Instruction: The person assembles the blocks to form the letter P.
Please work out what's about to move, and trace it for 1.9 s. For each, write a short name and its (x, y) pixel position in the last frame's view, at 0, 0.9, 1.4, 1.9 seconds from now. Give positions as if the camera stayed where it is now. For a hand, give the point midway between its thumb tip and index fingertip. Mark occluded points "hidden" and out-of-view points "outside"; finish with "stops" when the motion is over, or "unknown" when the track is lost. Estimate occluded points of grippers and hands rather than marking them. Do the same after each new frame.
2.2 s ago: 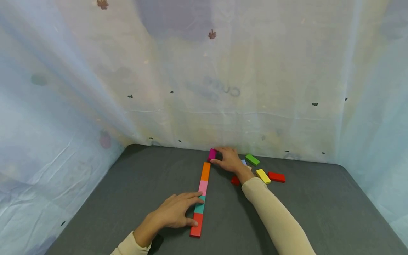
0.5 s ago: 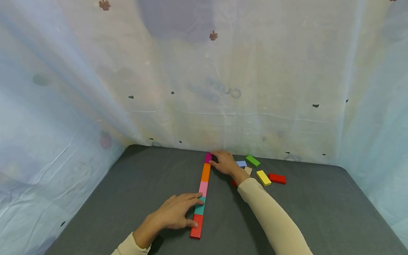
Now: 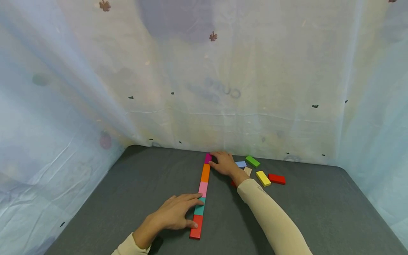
right hand: (206, 159) (209, 159) (209, 159) (220, 162)

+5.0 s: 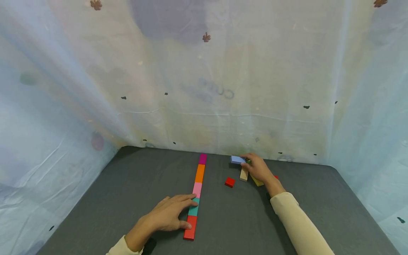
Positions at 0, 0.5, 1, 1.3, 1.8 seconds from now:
light blue block: (238, 160) (232, 158) (223, 158) (219, 158) (214, 158)
right hand: (237, 161) (232, 160) (223, 159) (219, 159) (214, 159)

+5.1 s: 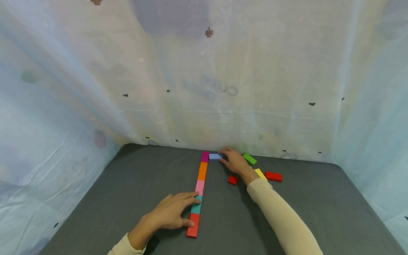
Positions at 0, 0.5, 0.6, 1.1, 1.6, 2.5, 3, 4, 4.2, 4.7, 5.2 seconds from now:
right hand: (217, 157) (232, 159) (237, 159) (249, 160) (248, 161) (249, 161) (249, 162) (251, 161) (251, 160) stops

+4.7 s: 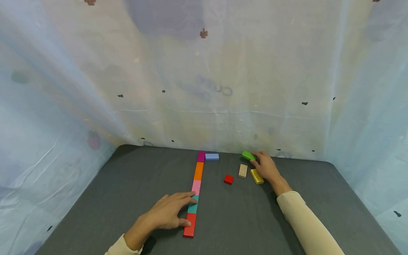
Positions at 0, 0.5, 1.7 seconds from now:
green block: (249, 156) (249, 155) (236, 155)
right hand: (249, 158) (249, 158) (236, 158)

